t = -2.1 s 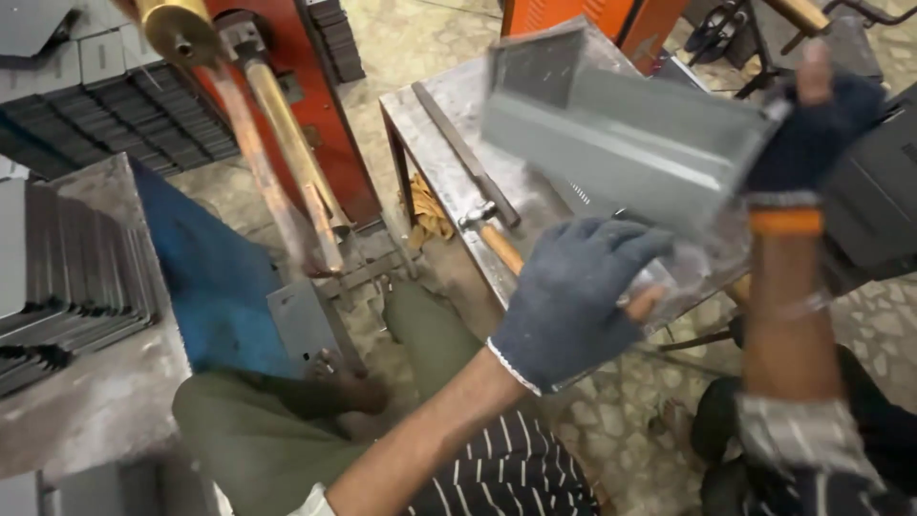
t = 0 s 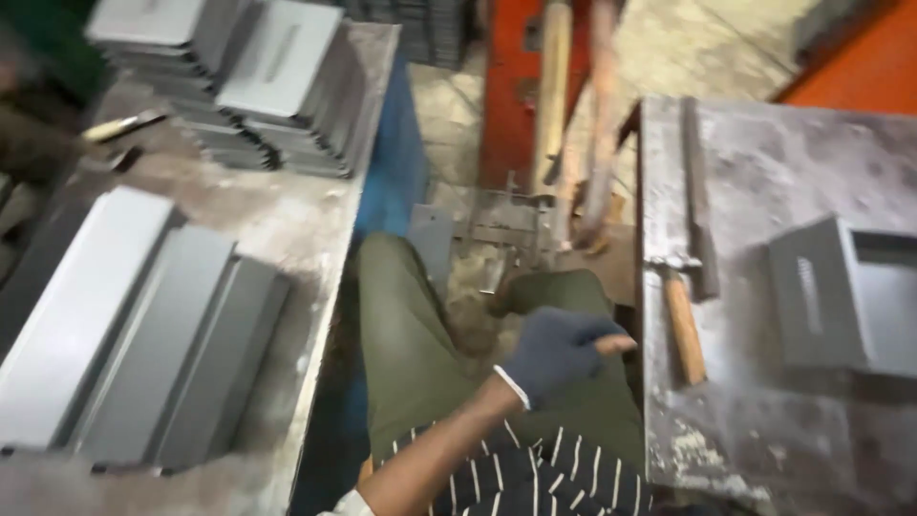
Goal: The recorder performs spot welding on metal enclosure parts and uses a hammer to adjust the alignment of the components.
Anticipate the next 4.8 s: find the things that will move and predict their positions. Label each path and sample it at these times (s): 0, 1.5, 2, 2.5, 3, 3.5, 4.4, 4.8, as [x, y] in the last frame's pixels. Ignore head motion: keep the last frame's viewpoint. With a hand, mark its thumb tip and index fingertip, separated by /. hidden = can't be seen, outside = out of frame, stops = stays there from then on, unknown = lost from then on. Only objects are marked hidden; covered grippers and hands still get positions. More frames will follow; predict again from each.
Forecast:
grey folded sheet-metal enclosure body: [79, 315] [184, 187] [483, 148] outside [694, 208] [669, 218] [669, 210] [673, 220]
grey vented end panel: [281, 57] [281, 57] [281, 57] [281, 57] [281, 57] [294, 56] [378, 190] [468, 292]
left hand: [621, 343]/[616, 343] [294, 258]/[306, 210] [414, 217]/[409, 179] [748, 349]/[724, 328] [603, 297]/[578, 277] [347, 75]/[309, 38] [325, 226]/[356, 182] [448, 265]/[482, 281]
right hand: [710, 492]/[708, 493] [325, 288]/[323, 186] [460, 209]/[602, 156] [813, 341]/[762, 344] [632, 266]/[642, 268] [635, 311]/[627, 284] [641, 298]/[631, 268] [637, 288]/[638, 287]

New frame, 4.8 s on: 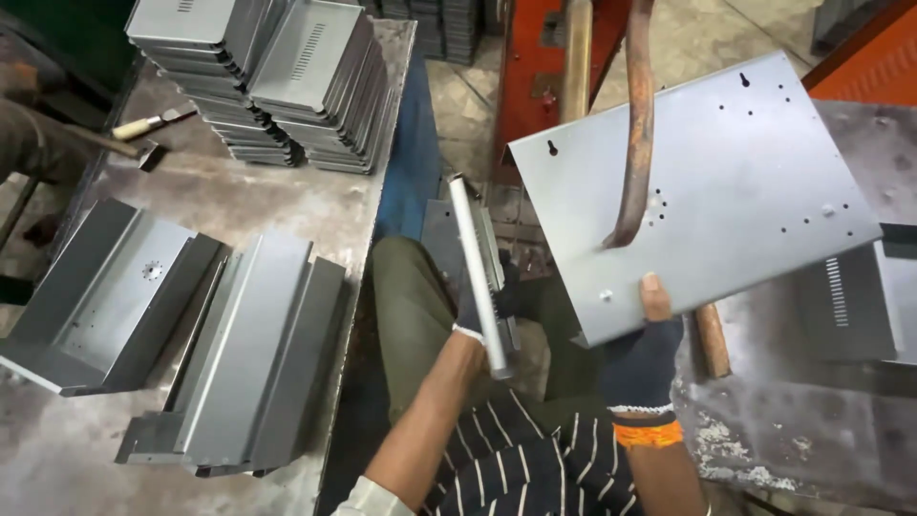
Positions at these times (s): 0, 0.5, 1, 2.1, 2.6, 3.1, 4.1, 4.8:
grey folded sheet-metal enclosure body: [695, 198] [687, 199] [682, 189] [698, 139] [705, 142] [717, 151] [712, 158] [715, 151]
grey vented end panel: [481, 275] [528, 247] [539, 232] [559, 162] [561, 168] [556, 187] [659, 277] [661, 266]
left hand: [460, 249]/[494, 265] [498, 207]/[515, 220] [520, 215]/[522, 207] [596, 262]/[544, 157] [594, 268]/[541, 159] [551, 247]/[532, 220] [579, 208]/[600, 185] [574, 206]/[596, 193]
right hand: [653, 268]/[653, 268] [622, 290]/[649, 269] [631, 274]/[626, 255] [653, 202]/[651, 204] [657, 203]/[662, 205] [672, 226]/[676, 224] [772, 248]/[755, 230] [768, 248]/[755, 233]

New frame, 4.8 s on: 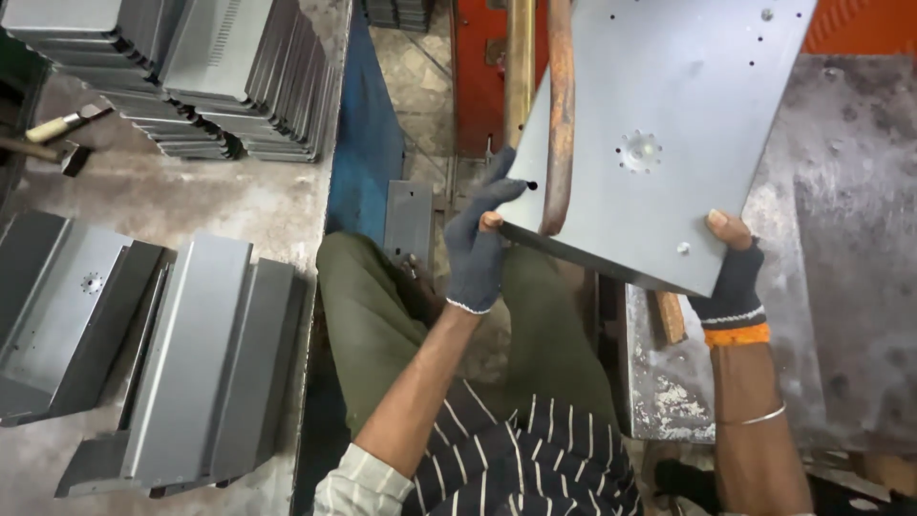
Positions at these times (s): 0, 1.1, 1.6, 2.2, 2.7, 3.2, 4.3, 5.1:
grey folded sheet-metal enclosure body: [652, 132] [644, 123] [573, 127] [555, 148] [565, 162] [564, 152] [552, 153] [545, 139]
ball-peen hammer with wooden handle: [669, 312] [669, 312] [669, 312] [685, 289] [573, 383] [567, 358] [535, 333] [514, 363]
left hand: [502, 213]/[528, 194] [499, 209]/[516, 186] [516, 210]/[495, 188] [505, 204]/[482, 193] [513, 208]/[491, 199] [501, 207]/[484, 199] [494, 215]/[479, 202] [486, 211]/[470, 189]
right hand: [719, 224]/[707, 207] [713, 213]/[700, 195] [685, 158]/[672, 139] [655, 274]/[657, 284] [514, 359]/[530, 351] [519, 333]/[537, 334] [525, 311]/[536, 309] [507, 365]/[519, 342]

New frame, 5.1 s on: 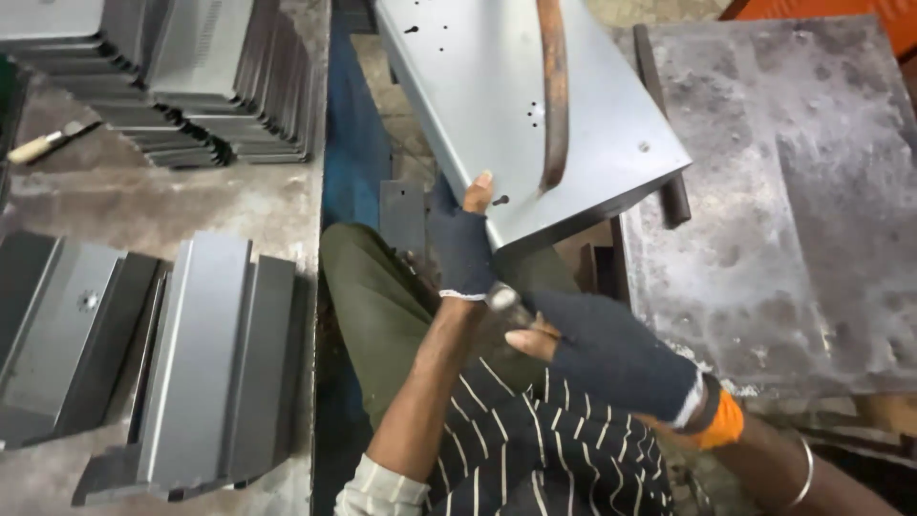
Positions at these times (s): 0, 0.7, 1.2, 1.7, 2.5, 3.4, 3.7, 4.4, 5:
grey folded sheet-metal enclosure body: [533, 107] [560, 97] [602, 94] [641, 72] [604, 64] [533, 72] [506, 62] [561, 183] [690, 133]
grey vented end panel: [590, 218] [583, 235] [608, 234] [637, 205] [594, 206] [505, 217] [468, 203] [493, 217] [523, 191]
ball-peen hammer with wooden handle: [527, 318] [677, 243] stops
left hand: [481, 183]/[462, 166] [488, 164]/[474, 147] [571, 235]/[496, 129] [580, 202]/[526, 121] [529, 209]/[473, 142] [450, 194]/[415, 161] [414, 185]/[391, 172] [515, 152]/[461, 129] [550, 196]/[510, 116]
right hand: [519, 327]/[527, 306] [671, 157]/[657, 158] [697, 112]/[671, 111] [730, 81]/[697, 75] [689, 89]/[664, 76] [610, 102]/[604, 88] [592, 93]/[590, 68] [623, 145]/[646, 114] [608, 125]/[626, 129]

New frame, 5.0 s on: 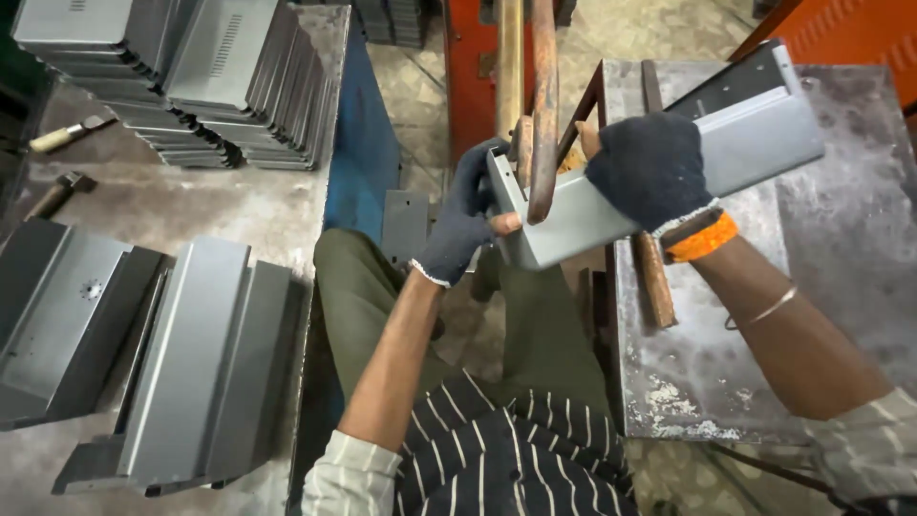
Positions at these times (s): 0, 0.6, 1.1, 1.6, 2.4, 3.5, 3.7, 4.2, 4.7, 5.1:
grey folded sheet-metal enclosure body: [666, 169] [669, 175] [655, 166] [646, 153] [647, 148] [434, 348] [425, 295] [424, 152] [419, 142] [414, 132]
grey vented end panel: [506, 212] [516, 216] [510, 214] [497, 200] [499, 201] [547, 373] [546, 335] [563, 193] [558, 177] [557, 166]
left hand: [529, 218]/[497, 140] [533, 232]/[510, 153] [528, 231]/[505, 157] [524, 216]/[498, 145] [449, 163]/[504, 146] [444, 224]/[434, 270] [480, 193]/[460, 229] [473, 137]/[451, 140] [476, 131]/[460, 132] [476, 135]/[457, 134]
right hand: [591, 155]/[609, 160] [584, 142]/[612, 170] [579, 143]/[606, 169] [591, 141]/[616, 156] [583, 125]/[610, 144] [693, 245]/[645, 240] [584, 251]/[596, 206] [534, 236]/[558, 167] stops

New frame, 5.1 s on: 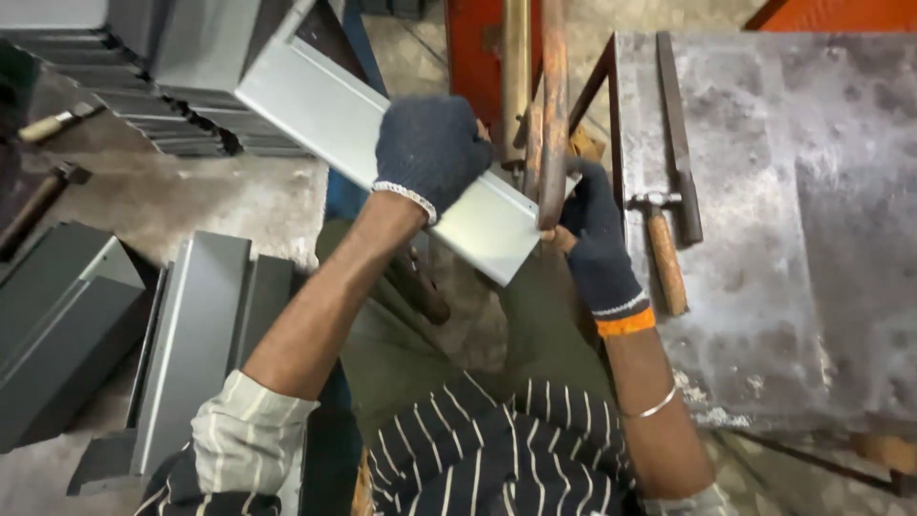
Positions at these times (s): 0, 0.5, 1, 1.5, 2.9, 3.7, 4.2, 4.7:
grey folded sheet-metal enclosure body: [401, 155] [410, 149] [404, 122] [449, 248] outside [826, 309] stops
grey vented end panel: [567, 189] [577, 184] [579, 170] [601, 270] [820, 197] [782, 254] stops
grey folded sheet-metal enclosure body: [189, 348] [189, 348] [189, 348] [189, 348] [189, 348] [161, 378] [199, 298] [341, 181]
left hand: [476, 129]/[456, 128] [488, 106]/[468, 103] [501, 109]/[483, 103] [501, 174]/[480, 193] [643, 276]/[632, 279] [234, 344]/[132, 319] [311, 324]/[304, 255] [309, 232]/[260, 207]
right hand: [541, 229]/[565, 161] [577, 174]/[570, 141] [587, 173]/[582, 147] [620, 201]/[601, 182] [754, 201]/[778, 195] [312, 293]/[308, 253] [332, 331]/[298, 229] [357, 275]/[472, 206]

